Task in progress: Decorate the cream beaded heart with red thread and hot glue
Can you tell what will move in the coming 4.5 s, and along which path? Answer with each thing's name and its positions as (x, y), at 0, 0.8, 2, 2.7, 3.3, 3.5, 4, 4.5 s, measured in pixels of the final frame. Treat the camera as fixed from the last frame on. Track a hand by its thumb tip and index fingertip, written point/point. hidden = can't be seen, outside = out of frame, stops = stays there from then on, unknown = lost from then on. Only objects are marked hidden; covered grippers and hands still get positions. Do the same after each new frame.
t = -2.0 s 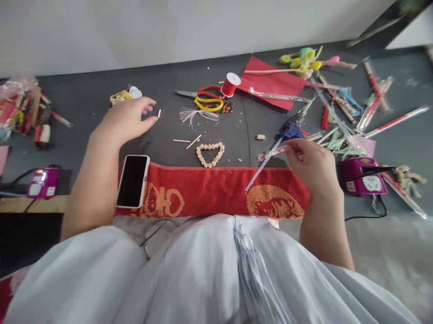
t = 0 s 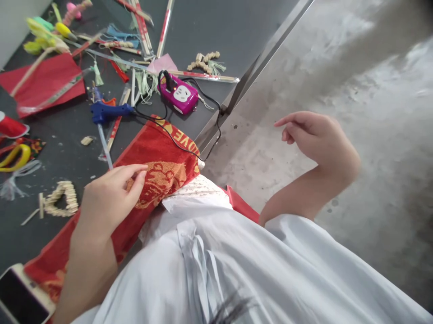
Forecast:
red towel with gold print: (135, 212) (135, 212) (135, 212) (132, 215) (129, 217) (129, 216) (126, 215) (124, 217)
left hand: (141, 173)/(145, 169) (86, 185)/(102, 178) (57, 225)/(79, 214) (69, 241)/(80, 237) (63, 239)/(75, 235) (61, 237)/(73, 233) (59, 234)/(69, 229) (61, 235)/(68, 227)
right hand: (294, 131)/(275, 132) (212, 111)/(206, 116) (139, 156)/(133, 155) (142, 154)/(144, 155) (139, 149)/(144, 149) (135, 147)/(141, 147) (127, 141)/(132, 140) (123, 148)/(125, 147)

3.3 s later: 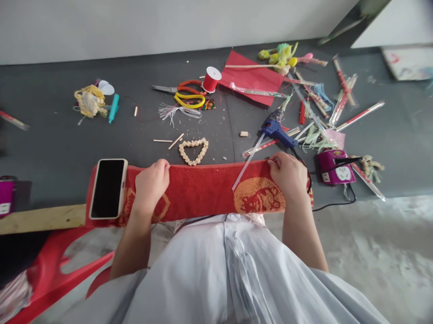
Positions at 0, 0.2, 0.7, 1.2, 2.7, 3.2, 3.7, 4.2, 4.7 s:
left hand: (165, 167)/(165, 168) (165, 165)/(165, 166) (163, 160)/(164, 160) (167, 163)/(168, 159) (172, 155)/(175, 154) (171, 154)/(175, 153) (173, 152)/(176, 150) (183, 151)/(185, 149) (210, 150)/(213, 150)
right hand: (272, 162)/(268, 163) (270, 158)/(267, 159) (268, 149)/(265, 149) (269, 155)/(263, 151) (259, 105)/(266, 113) (258, 131)/(261, 140) (255, 159)/(258, 171) (312, 143)/(305, 152) (356, 133)/(336, 134)

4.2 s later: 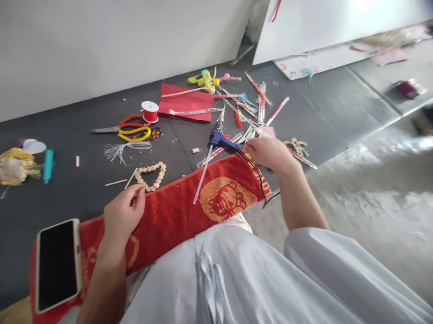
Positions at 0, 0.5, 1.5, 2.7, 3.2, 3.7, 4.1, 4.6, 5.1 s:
short piece of red thread: hidden hidden hidden hidden hidden (192, 125) (175, 172) (168, 189) (144, 165)
left hand: (140, 190)/(144, 186) (166, 181)/(170, 179) (179, 177)/(182, 175) (169, 179)/(172, 177) (166, 179)/(169, 178) (171, 173)/(172, 161) (175, 175)/(177, 174) (157, 194)/(160, 199) (131, 159)/(132, 162)
right hand: (248, 147)/(249, 154) (275, 130)/(266, 133) (268, 123)/(262, 125) (239, 116)/(237, 117) (216, 109)/(213, 111) (192, 129)/(199, 130) (167, 177)/(177, 173) (173, 181)/(181, 180) (160, 175)/(161, 177)

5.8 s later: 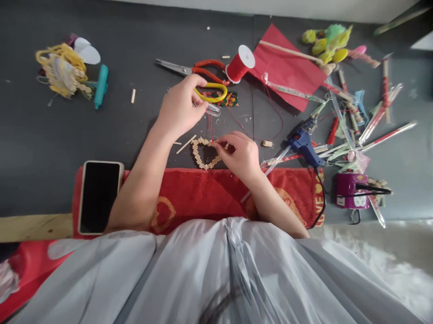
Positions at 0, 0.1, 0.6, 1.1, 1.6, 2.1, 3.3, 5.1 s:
blue hot glue gun: (302, 142) (302, 142) (302, 142) (302, 142) (302, 142) (302, 142) (302, 142) (312, 147)
short piece of red thread: (210, 126) (213, 126) (228, 131) (219, 136) (212, 141) (214, 139) (215, 143) (215, 138)
left hand: (207, 106)/(210, 92) (210, 110)/(214, 101) (220, 131)/(220, 135) (211, 137)/(214, 140) (206, 135)/(205, 138) (212, 134)/(212, 137) stops
right hand: (216, 144)/(213, 146) (219, 141)/(217, 144) (229, 125)/(227, 133) (222, 135)/(218, 137) (215, 145)/(211, 147) (216, 144)/(211, 147) (219, 149)/(220, 155) (296, 160)/(293, 173)

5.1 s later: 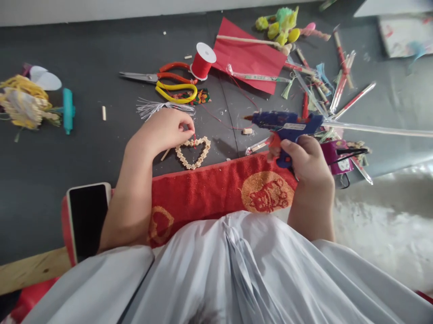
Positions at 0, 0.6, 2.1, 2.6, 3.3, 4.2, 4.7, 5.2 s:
blue hot glue gun: (287, 126) (230, 145) (230, 145) (235, 142) (230, 144) (230, 143) (231, 144) (227, 144)
short piece of red thread: (196, 139) (194, 141) (188, 139) (183, 139) (185, 138) (193, 137) stops
left hand: (191, 134)/(191, 138) (189, 136)/(191, 140) (185, 132)/(186, 138) (179, 132)/(179, 136) (183, 131)/(182, 136) (191, 130)/(190, 135) stops
right hand: (275, 141)/(276, 155) (227, 160)/(233, 167) (226, 160)/(225, 163) (230, 156)/(229, 162) (225, 159)/(230, 167) (226, 159)/(232, 166) (227, 158)/(234, 166) (222, 158)/(228, 166)

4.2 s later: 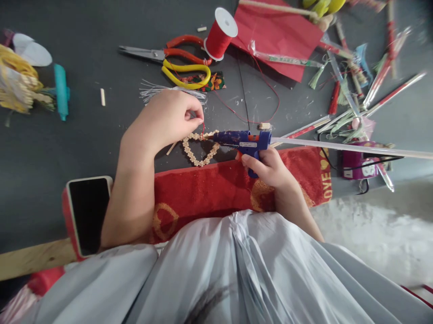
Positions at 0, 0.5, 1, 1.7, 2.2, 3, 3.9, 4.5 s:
left hand: (201, 122)/(199, 126) (201, 120)/(201, 126) (201, 122)/(201, 128) (191, 128)/(192, 132) (191, 133)/(188, 138) (197, 126)/(196, 133) (204, 126)/(204, 130) (208, 127)/(208, 130)

